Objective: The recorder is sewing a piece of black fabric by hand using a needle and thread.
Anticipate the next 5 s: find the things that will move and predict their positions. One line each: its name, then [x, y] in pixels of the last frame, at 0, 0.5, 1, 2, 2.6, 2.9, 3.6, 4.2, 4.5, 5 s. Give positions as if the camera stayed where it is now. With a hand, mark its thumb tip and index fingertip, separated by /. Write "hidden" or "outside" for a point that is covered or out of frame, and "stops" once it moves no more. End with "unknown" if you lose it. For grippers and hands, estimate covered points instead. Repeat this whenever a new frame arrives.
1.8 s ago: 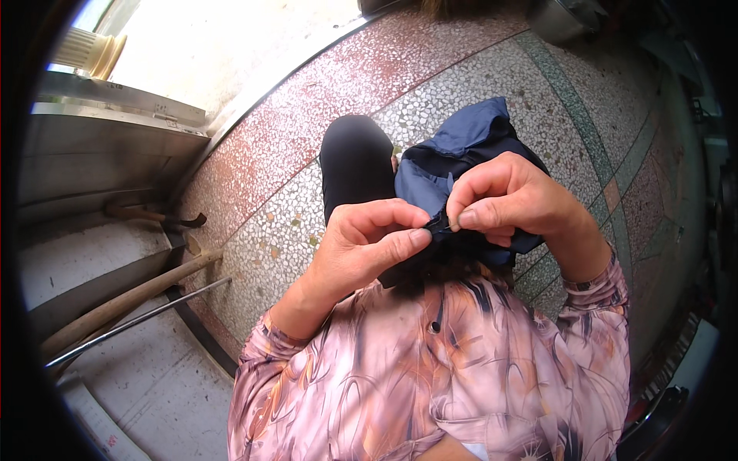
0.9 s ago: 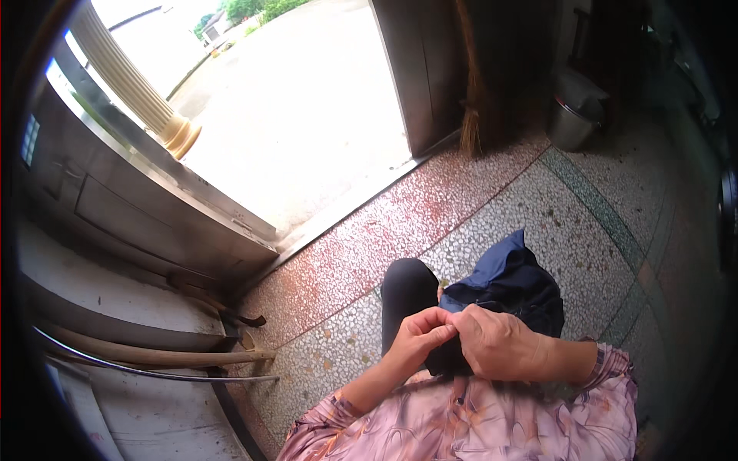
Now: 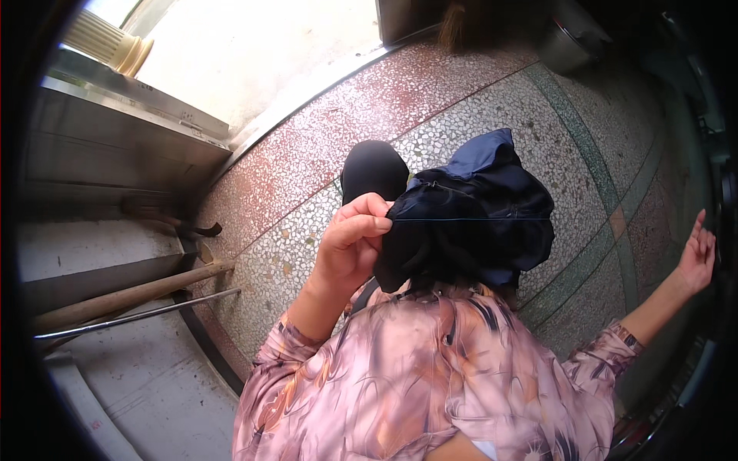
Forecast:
black and navy fabric garment: [467, 217] [469, 210] [452, 225] [466, 210] [468, 193] [471, 185] [458, 210] [474, 190] [466, 183] [467, 189]
sewing needle with blue thread: [699, 230] [663, 231] [440, 190] [508, 192] [449, 225] [430, 240] [454, 200] [452, 238] [445, 234] [443, 220]
left hand: [383, 222]/[382, 220] [380, 224]/[383, 220] [374, 246]/[375, 236] [408, 216]/[417, 212] [416, 213]/[426, 209] [423, 221]/[435, 215] [430, 233]/[435, 230] [426, 232]/[430, 227] [435, 246]/[436, 241] [432, 238]/[433, 233]
right hand: [710, 238]/[709, 253] [668, 227]/[674, 221] [454, 216]/[449, 217] [512, 206]/[507, 159] [464, 229]/[456, 228] [448, 235]/[438, 228] [461, 215]/[457, 209] [464, 244]/[459, 241] [460, 222]/[460, 217] [467, 216]/[467, 213]

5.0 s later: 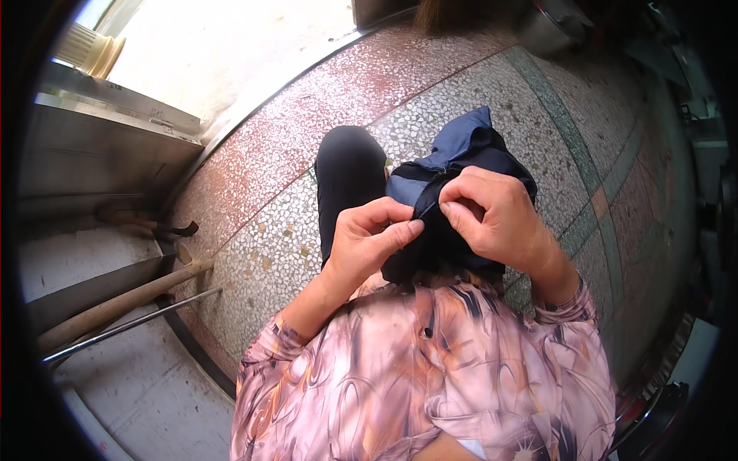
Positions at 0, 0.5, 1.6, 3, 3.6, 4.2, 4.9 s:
black and navy fabric garment: [452, 175] [460, 181] [454, 202] [438, 201] [445, 151] [455, 152] [458, 178]
sewing needle with blue thread: [428, 210] [412, 200] [565, 131] [646, 101] [381, 211] [399, 207] [403, 200]
left hand: [417, 228]/[418, 223] [399, 208]/[407, 204] [382, 215]/[384, 208] [357, 206]/[366, 204] [376, 217]/[386, 211] [381, 215]/[385, 208] [383, 207]/[387, 201]
right hand: [453, 204]/[454, 201] [443, 241]/[439, 230] [595, 103]/[597, 111] [680, 129]/[671, 119] [399, 208]/[393, 206] [422, 207]/[419, 194] [410, 232]/[410, 231]

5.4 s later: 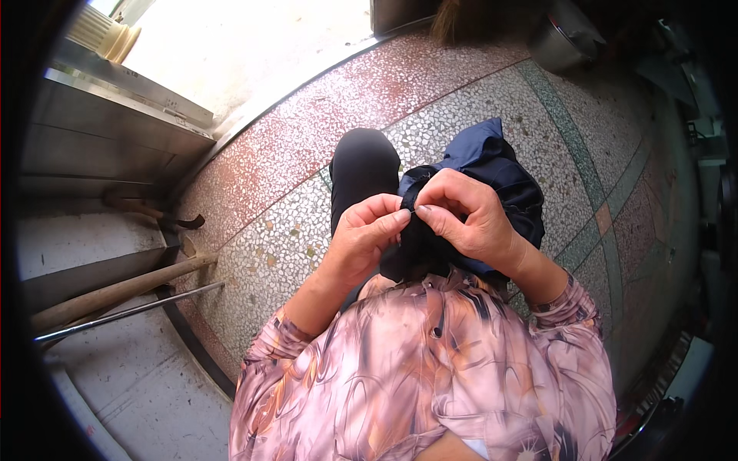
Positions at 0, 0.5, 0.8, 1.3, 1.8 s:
black and navy fabric garment: [475, 171] [446, 215] [447, 215] [439, 217] [469, 211]
sewing needle with blue thread: [415, 209] [474, 153] [657, 130] [708, 193] hidden
left hand: [400, 213]/[407, 208] [389, 219]/[392, 212] [350, 217]/[355, 209] [337, 226]/[340, 220] [371, 248]/[375, 242]
right hand: [426, 211]/[427, 206] [501, 134]/[487, 134] [668, 128]/[671, 135] [719, 203]/[715, 186] [711, 161]/[707, 156]

